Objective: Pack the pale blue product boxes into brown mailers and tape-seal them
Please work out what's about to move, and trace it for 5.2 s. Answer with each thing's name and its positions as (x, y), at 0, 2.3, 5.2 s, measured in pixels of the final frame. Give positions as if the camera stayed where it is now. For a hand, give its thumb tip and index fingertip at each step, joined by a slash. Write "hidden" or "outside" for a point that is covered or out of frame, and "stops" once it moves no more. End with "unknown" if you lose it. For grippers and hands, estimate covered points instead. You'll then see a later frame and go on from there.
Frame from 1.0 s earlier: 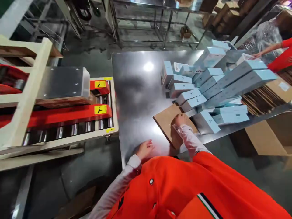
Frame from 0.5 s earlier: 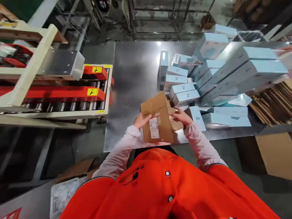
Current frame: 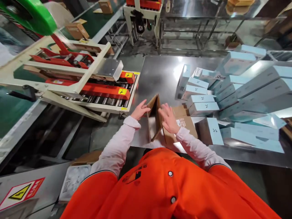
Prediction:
brown cardboard mailer: (154, 119) (177, 122) (131, 80)
pale blue product box: (203, 109) (197, 92) hidden
right hand: (157, 125)/(156, 116) (199, 120)/(193, 117) (139, 77)/(138, 82)

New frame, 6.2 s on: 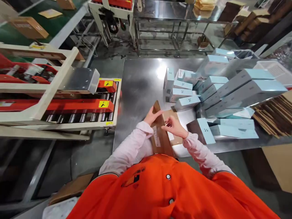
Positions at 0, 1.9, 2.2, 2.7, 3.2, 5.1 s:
brown cardboard mailer: (160, 131) (179, 140) (179, 144) (184, 143) (178, 144) (96, 92)
pale blue product box: (202, 131) (202, 131) (202, 131) (208, 132) (172, 140) hidden
left hand: (162, 113)/(157, 109) (159, 153)/(162, 153) (156, 130)/(161, 130) (201, 129)/(208, 124) (165, 144)/(158, 136) (134, 136)/(135, 132)

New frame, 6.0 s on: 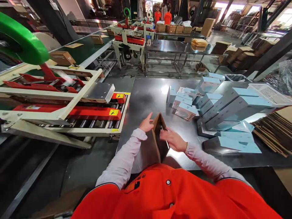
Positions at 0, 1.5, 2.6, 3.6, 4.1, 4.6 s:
brown cardboard mailer: (155, 140) (180, 141) (177, 140) (167, 137) (133, 105) (113, 101)
pale blue product box: (186, 111) (186, 111) (178, 126) hidden hidden hidden
left hand: (153, 126)/(152, 113) (164, 136)/(167, 138) (174, 129)/(175, 123) (169, 149)/(168, 132) (131, 154)/(131, 148) (127, 155)/(126, 153)
right hand: (164, 148)/(161, 143) (197, 139)/(194, 139) (194, 134)/(189, 131) (177, 133)/(175, 132) (139, 99)/(137, 100) unknown

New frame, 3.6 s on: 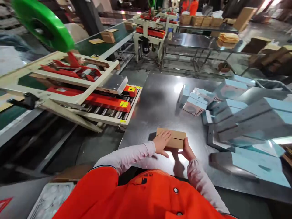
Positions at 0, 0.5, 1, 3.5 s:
brown cardboard mailer: (172, 139) (142, 100) (125, 93) hidden
pile of pale blue product boxes: (244, 122) (244, 122) (244, 122) (252, 127)
left hand: (171, 152)/(173, 134) (133, 147)/(134, 141) (129, 147)/(130, 145) (252, 182)/(220, 168)
right hand: (183, 137)/(182, 135) (150, 94)/(148, 96) unknown

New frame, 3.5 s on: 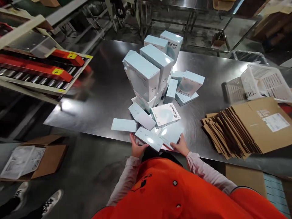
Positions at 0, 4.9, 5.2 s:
pile of pale blue product boxes: (155, 91) (164, 70) (164, 70)
stack of flat brown mailers: (249, 128) hidden (206, 126)
right hand: (169, 144)/(175, 134) (242, 136)/(240, 135) (273, 127)/(273, 126)

